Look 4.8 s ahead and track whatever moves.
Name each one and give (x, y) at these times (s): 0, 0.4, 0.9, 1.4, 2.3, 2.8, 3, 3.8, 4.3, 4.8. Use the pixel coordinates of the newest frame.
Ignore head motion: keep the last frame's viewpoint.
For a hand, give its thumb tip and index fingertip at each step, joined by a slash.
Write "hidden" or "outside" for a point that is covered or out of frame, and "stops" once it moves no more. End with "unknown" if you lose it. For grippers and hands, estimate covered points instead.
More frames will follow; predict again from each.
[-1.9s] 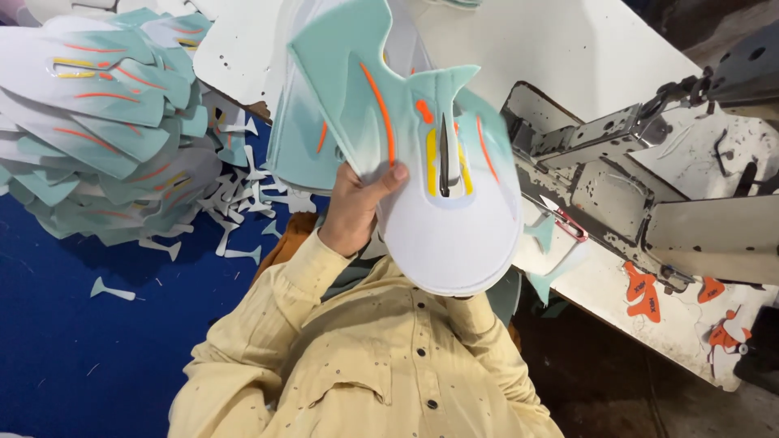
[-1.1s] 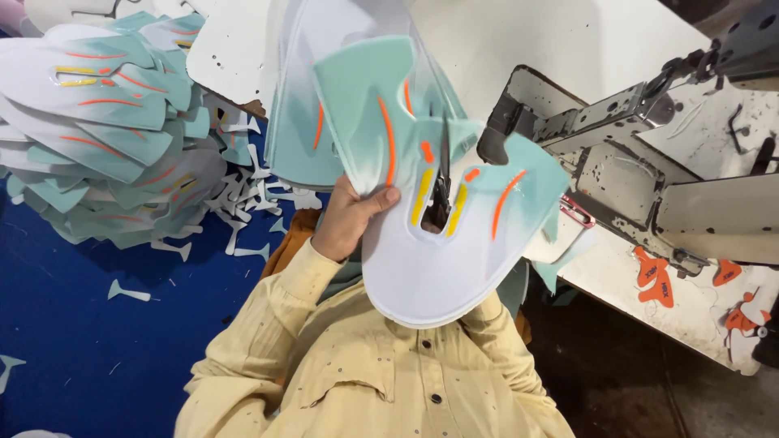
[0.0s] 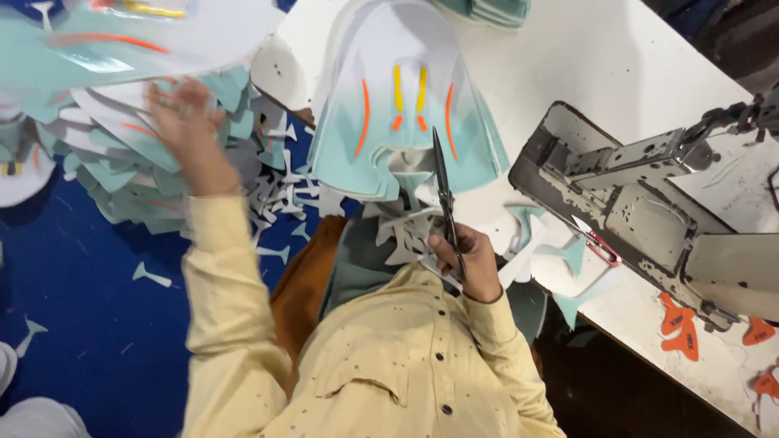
black scissors: (447, 207) (456, 204) (453, 219) (462, 183) (473, 217) (464, 219) (464, 218) (458, 215) (461, 217) (457, 212)
mint and white shoe upper: (128, 22) (193, 34) stops
mint and white shoe upper: (409, 95) (417, 85) (365, 74) (410, 101) (450, 134) (465, 136) (466, 139) (468, 145) (467, 165) (461, 165)
left hand: (213, 93)/(174, 76) (384, 129)/(333, 85) (354, 158)/(344, 131) (393, 176)/(391, 153) (410, 187)/(414, 175) (402, 155)/(398, 113) (403, 158)/(399, 116) (416, 131)/(410, 92) (416, 154)/(410, 121) (414, 132)/(410, 104)
right hand: (432, 240)/(435, 245) (440, 239)/(444, 247) (440, 252)/(436, 251) (437, 255)/(437, 233) (455, 249)/(452, 246) (456, 260)/(448, 262) (451, 257)/(450, 262) (447, 251)/(441, 257) (444, 256)/(443, 259) (440, 246)/(440, 258)

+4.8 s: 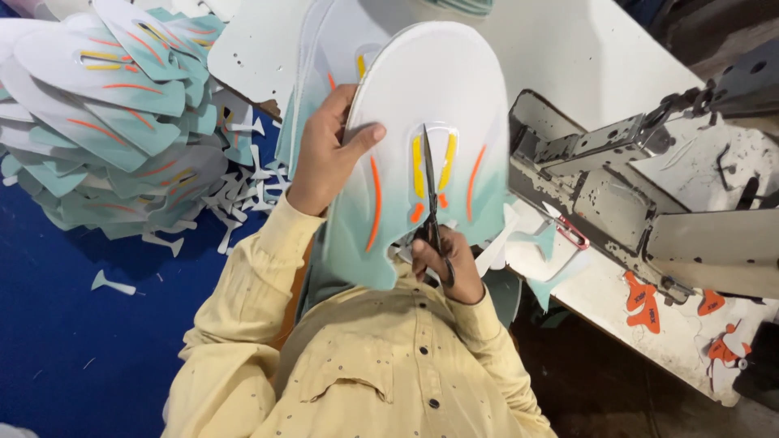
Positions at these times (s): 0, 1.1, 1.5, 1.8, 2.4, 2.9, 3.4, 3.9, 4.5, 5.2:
black scissors: (433, 209) (451, 151) (460, 160) (449, 154) (449, 168) (447, 155) (451, 182) (457, 185) (461, 204) (421, 198)
mint and white shoe upper: (433, 163) (468, 173) (486, 175) (489, 160) (493, 163) (468, 131) (472, 166) (479, 186) (462, 221) (291, 103)
left hand: (385, 133)/(379, 105) (404, 168)/(398, 137) (404, 159)/(401, 127) (399, 168)/(397, 132) (417, 169)/(417, 130) (415, 157)/(413, 135) (422, 179)/(425, 162) (428, 189)/(431, 168) (416, 207)/(421, 185) (240, 127)/(224, 101)
right hand: (418, 245)/(419, 257) (436, 228)/(426, 215) (436, 230)/(427, 219) (449, 239)/(441, 228) (458, 258)/(451, 248) (460, 260)/(454, 249) (460, 261)/(456, 251) (457, 262)/(453, 252) (440, 249)/(439, 240) (417, 235)/(418, 234)

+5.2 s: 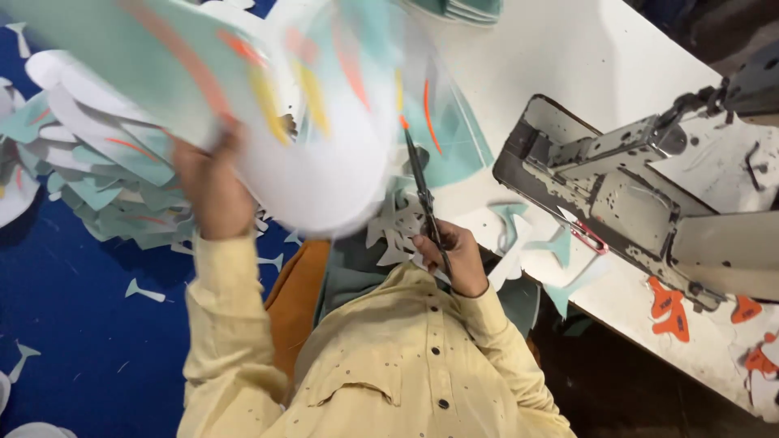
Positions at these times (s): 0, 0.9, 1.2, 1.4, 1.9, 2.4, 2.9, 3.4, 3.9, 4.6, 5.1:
black scissors: (426, 201) (438, 215) (455, 209) (443, 190) (449, 205) (450, 210) (442, 214) (443, 215) (436, 218) stops
mint and white shoe upper: (290, 109) (146, 35) stops
mint and white shoe upper: (420, 103) (352, 52) (340, 53) (392, 94) (414, 124) (438, 133) (437, 140) (443, 161) (436, 172) stops
left hand: (245, 134)/(231, 109) (340, 138)/(319, 105) (328, 147)/(313, 115) (367, 168)/(366, 143) (380, 182)/(383, 162) (381, 165)/(375, 128) (381, 161)/(383, 121) (385, 179)/(391, 139) (397, 147)/(390, 115) (397, 150)/(389, 121) (396, 154)/(388, 125)
right hand: (422, 237)/(423, 236) (425, 248)/(420, 246) (441, 253)/(426, 248) (432, 264)/(425, 245) (440, 250)/(435, 238) (436, 242)/(432, 244) (433, 250)/(436, 255) (429, 249)/(429, 255) (421, 252)/(416, 256) (427, 253)/(417, 265) (423, 251)/(421, 258)

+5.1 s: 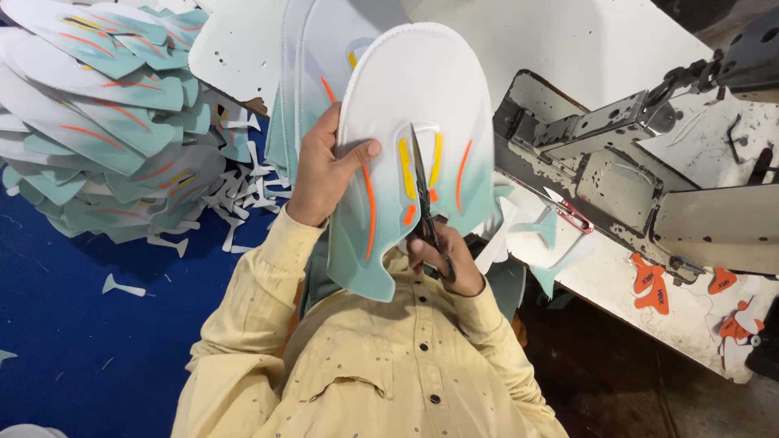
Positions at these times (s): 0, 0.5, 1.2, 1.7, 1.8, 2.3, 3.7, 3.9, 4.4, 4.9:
black scissors: (425, 207) (427, 209) (434, 207) (438, 148) (439, 141) (446, 144) (446, 163) (447, 144) (449, 157) (453, 179)
mint and white shoe upper: (421, 163) (423, 167) (433, 185) (450, 174) (454, 166) (467, 153) (471, 160) (457, 129) (460, 150) (458, 186)
left hand: (382, 147)/(373, 115) (385, 150)/(376, 123) (393, 171)/(387, 130) (390, 166)/(386, 125) (387, 167)/(384, 129) (389, 174)/(383, 133) (409, 175)/(407, 134) (411, 184)/(408, 150) (412, 170)/(414, 145) (413, 196)/(420, 179)
right hand: (415, 245)/(413, 251) (413, 246)/(413, 249) (415, 245)/(415, 239) (420, 244)/(422, 221) (421, 244)/(422, 221) (417, 242)/(418, 231) (430, 242)/(430, 240) (445, 254)/(445, 252) (453, 268)/(454, 265) (454, 270)/(454, 268)

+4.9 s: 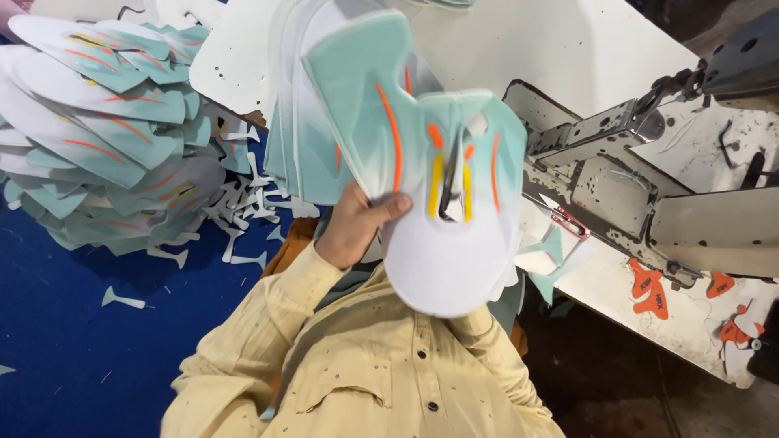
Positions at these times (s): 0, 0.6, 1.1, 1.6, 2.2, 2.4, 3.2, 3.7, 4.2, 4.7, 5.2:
black scissors: (449, 183) (447, 189) (438, 168) (434, 176) (412, 195) (427, 200) (461, 226) (427, 185) (437, 195) (438, 214) (436, 220)
mint and white shoe upper: (450, 190) (446, 207) (412, 212) (402, 219) (122, 62) (135, 66) stops
mint and white shoe upper: (323, 109) (323, 109) (323, 109) (323, 109) (323, 109) (323, 109) (359, 93) (358, 93) (379, 109) (414, 125) (430, 146)
left hand: (407, 200)/(414, 184) (403, 193)/(407, 182) (381, 186)/(385, 165) (376, 190)/(386, 167) (105, 113)/(85, 87) (256, 129)/(199, 94) (321, 161)/(310, 137) (336, 173)/(327, 146) (357, 180)/(358, 159) (353, 156)/(345, 123) (368, 159)/(364, 115)
right hand: (452, 273)/(453, 271) (453, 269)/(453, 268) (451, 262)/(452, 263) (426, 228)/(428, 231) (403, 234)/(408, 240) (412, 237)/(414, 244) (445, 249)/(439, 241) (424, 275)/(416, 253) (424, 264)/(419, 251) (428, 259)/(427, 261) (428, 265)/(424, 262)

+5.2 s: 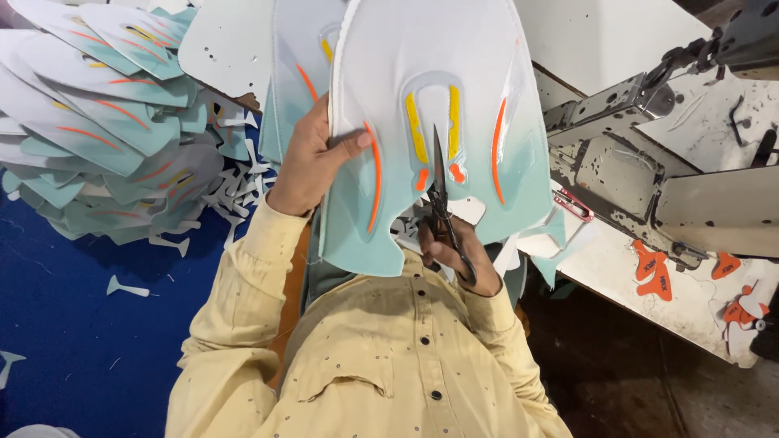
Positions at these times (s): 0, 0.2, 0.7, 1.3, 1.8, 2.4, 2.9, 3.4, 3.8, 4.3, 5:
black scissors: (439, 201) (440, 199) (440, 197) (437, 207) (442, 201) (444, 137) (453, 129) (447, 136) (452, 158) (455, 153) (448, 150)
mint and white shoe upper: (435, 124) (431, 123) (435, 136) (434, 163) (437, 167) (448, 165) (471, 144) (470, 142) (472, 161) (476, 149) (450, 148)
left hand: (371, 137)/(367, 92) (371, 136)/(366, 92) (378, 145)/(378, 109) (390, 144)/(380, 109) (388, 136)/(383, 103) (389, 157)/(381, 109) (384, 168)/(383, 131) (390, 170)/(382, 128) (390, 171)/(385, 133) (413, 174)/(409, 142) (402, 162)/(405, 145)
right hand: (432, 246)/(427, 244) (427, 240)/(430, 248) (423, 237)/(427, 247) (421, 249)/(420, 250) (424, 242)/(423, 242) (421, 225)/(416, 210) (421, 222)/(415, 213) (423, 234)/(418, 231) (429, 238)/(425, 229) (436, 228)/(431, 210) (459, 234)/(444, 219)

